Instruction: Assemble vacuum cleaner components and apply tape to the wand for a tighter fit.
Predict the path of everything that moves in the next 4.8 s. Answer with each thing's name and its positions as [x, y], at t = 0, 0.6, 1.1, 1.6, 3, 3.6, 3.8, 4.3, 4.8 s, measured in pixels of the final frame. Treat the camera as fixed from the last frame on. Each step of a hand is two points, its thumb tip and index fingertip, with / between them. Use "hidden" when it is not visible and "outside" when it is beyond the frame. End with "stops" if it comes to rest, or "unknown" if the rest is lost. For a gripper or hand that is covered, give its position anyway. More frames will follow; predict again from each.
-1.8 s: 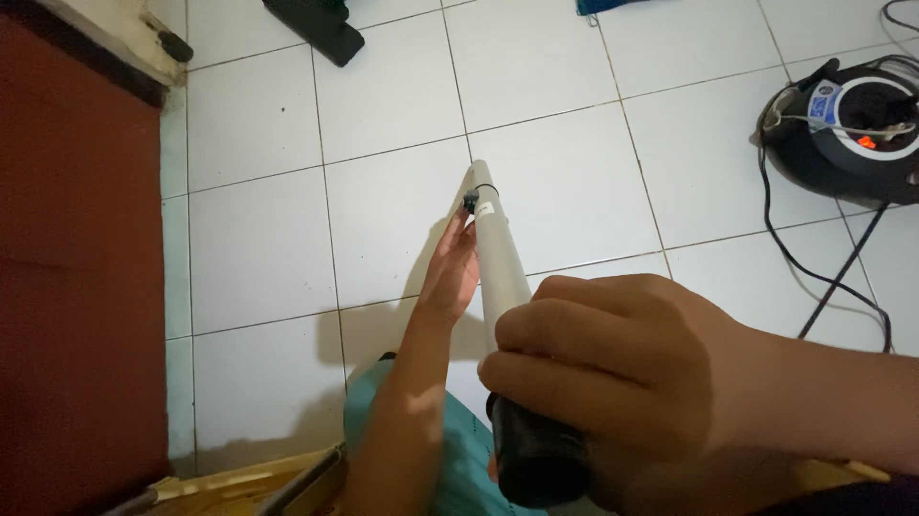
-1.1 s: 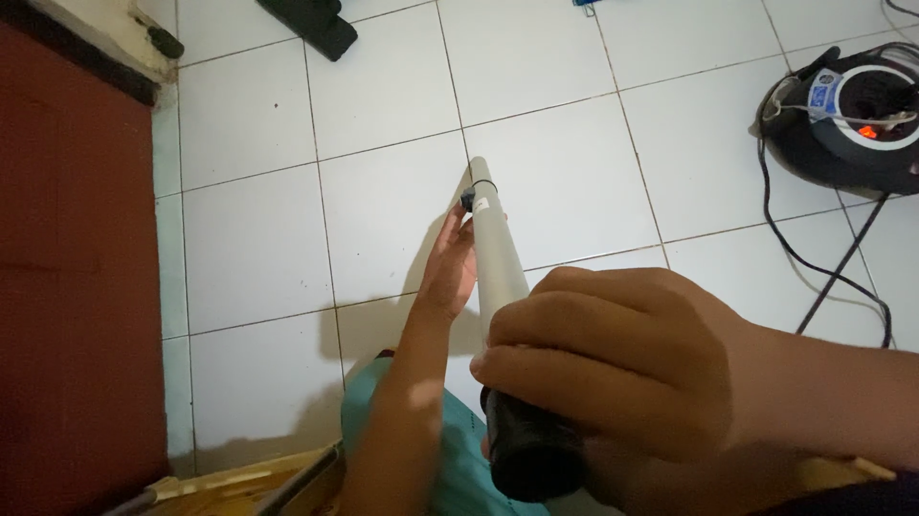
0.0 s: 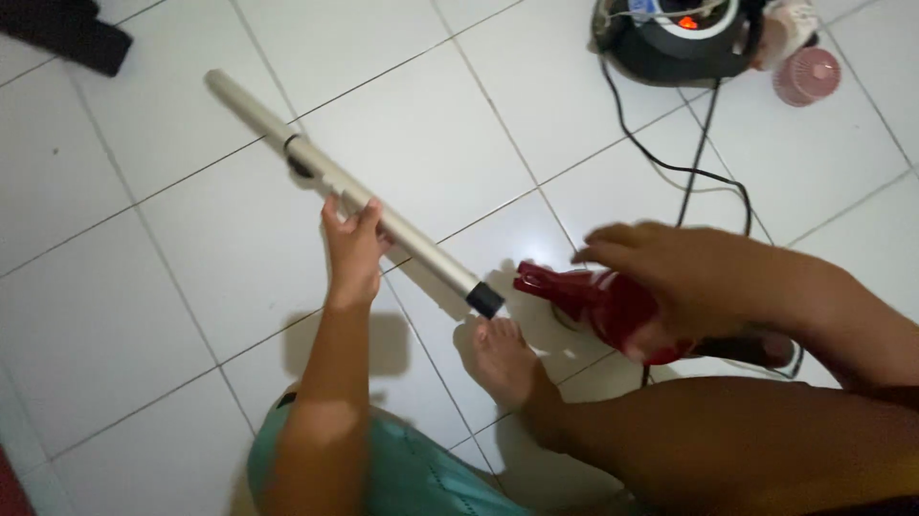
silver telescopic vacuum wand: [356, 198] [340, 203] [336, 211] stops
red and gray vacuum body: [646, 322] [607, 237] [587, 210] [637, 171] [629, 153] [589, 177] [578, 186] [555, 176] [572, 201]
left hand: [375, 204]/[341, 193] [378, 213]/[321, 205] [414, 207]/[433, 199] [463, 234]/[510, 206] [551, 371]/[477, 304] [475, 377]/[452, 298] [491, 317]/[457, 240] [374, 221]/[453, 190] [405, 225]/[491, 214]
right hand: [634, 365]/[570, 256] [614, 260]/[590, 149] [654, 249]/[620, 113] [755, 115]/[692, 13] outside [856, 59]/[681, 15] [815, 74]/[648, 10] [606, 178]/outside [590, 135]/outside

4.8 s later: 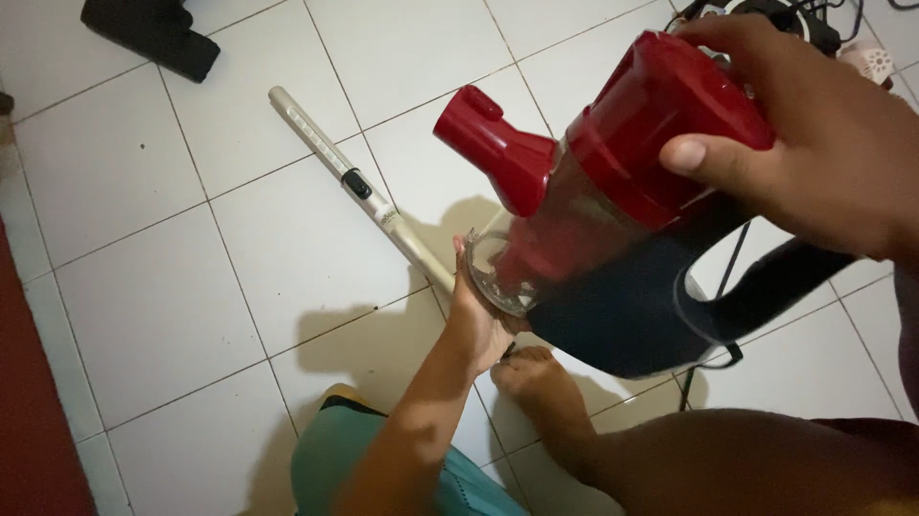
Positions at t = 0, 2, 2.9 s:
red and gray vacuum body: [625, 229] [684, 221] [670, 249]
left hand: [452, 240]/[535, 234] [517, 293]/[575, 271] [543, 292]/[650, 306]
right hand: [657, 168]/[700, 39] [738, 135]/[762, 76] [570, 124]/[639, 138]

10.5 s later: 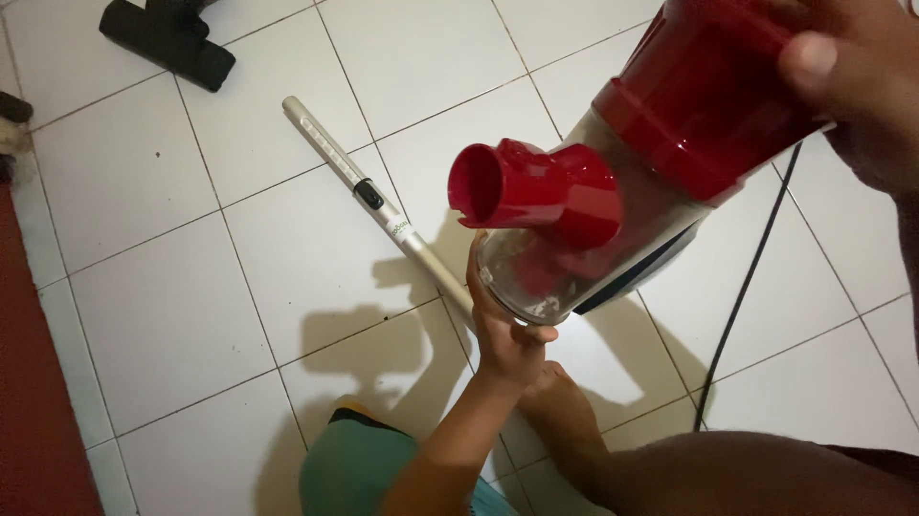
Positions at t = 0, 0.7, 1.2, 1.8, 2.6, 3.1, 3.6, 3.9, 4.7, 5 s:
silver telescopic vacuum wand: [404, 234] [404, 234] [404, 234] [404, 234] [402, 227] [409, 226] [395, 231] [375, 225] stops
red and gray vacuum body: [646, 179] [636, 199] [616, 205] [613, 230] [598, 238] [602, 251] stops
black vacuum floor nozzle: [169, 39] [169, 39] [169, 39] [169, 39] [169, 39] [169, 39] [169, 39] [169, 39] [169, 39] [177, 69]
left hand: [552, 338]/[481, 237] [509, 308]/[534, 250] [510, 266]/[527, 252] [528, 266]/[530, 265] [476, 279]/[442, 272] [486, 281]/[465, 275] [451, 288]/[420, 277] [348, 273]/[327, 261] [309, 296]/[286, 275] [310, 298]/[288, 280]
right hand: [781, 73]/outside [679, 189]/[714, 35] [638, 193]/[682, 75] [593, 213]/[644, 140] [544, 258]/[597, 163] [542, 249]/[554, 172] [440, 234]/[430, 177] [335, 175]/[323, 124] [202, 132]/[174, 68] [219, 55]/[192, 19]

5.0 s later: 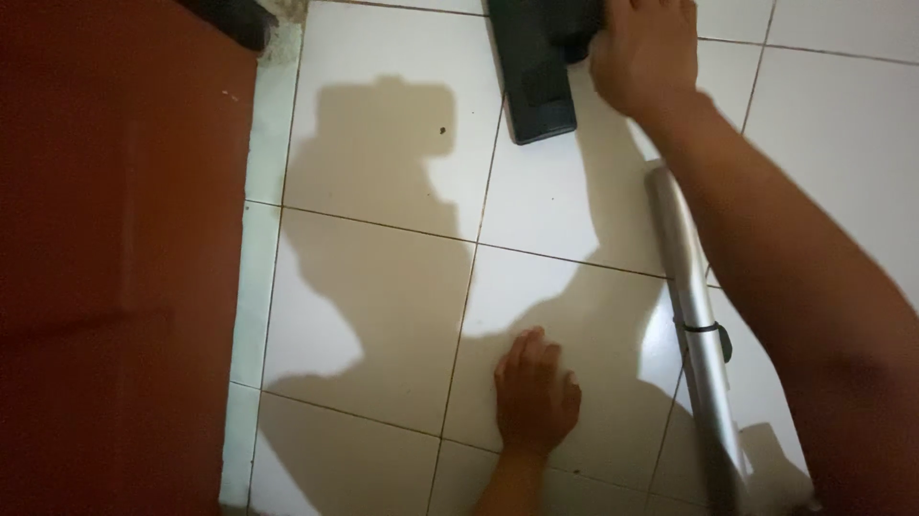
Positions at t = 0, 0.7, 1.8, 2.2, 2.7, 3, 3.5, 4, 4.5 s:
black vacuum floor nozzle: [540, 50] [593, 66] [720, 448] [728, 455] [654, 375] [645, 377] [639, 360] [604, 351] [646, 368]
left hand: [570, 375]/[555, 343] [587, 375]/[569, 345] [664, 482]/[755, 453] [666, 481]/[758, 435] [637, 428]/[682, 392] [635, 427]/[662, 381] [631, 400]/[668, 379] [605, 384]/[649, 373] [628, 414]/[671, 362]
right hand: [601, 52]/[603, 1] [663, 117]/[672, 25] outside/[727, 442] outside/[756, 470] outside outside outside outside outside

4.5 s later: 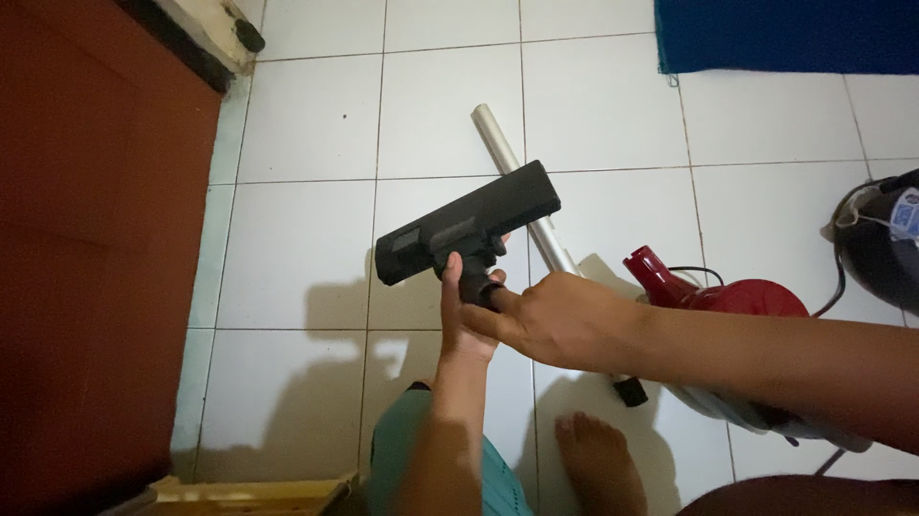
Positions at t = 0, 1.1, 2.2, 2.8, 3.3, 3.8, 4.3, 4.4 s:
black vacuum floor nozzle: [468, 231] [470, 221] [483, 215] [484, 213] [482, 213] [441, 247] [429, 251] [431, 251]
crumpled white tape scrap: hidden [542, 244] [513, 299] [540, 273] [566, 237] [556, 238] [542, 244] [542, 231]
left hand: [450, 251]/[490, 234] [441, 246]/[486, 225] [448, 247]/[489, 220] [441, 243]/[502, 218] [456, 239]/[486, 219] [462, 252]/[452, 246] [456, 267]/[452, 275] [461, 271]/[448, 283]
right hand: [522, 326]/[465, 301] [554, 249]/[549, 210] [567, 302]/[547, 295] [585, 269]/[577, 263] [599, 253]/[599, 246] [580, 251]/[584, 243] [564, 247]/[566, 241] [562, 239]/[562, 232]

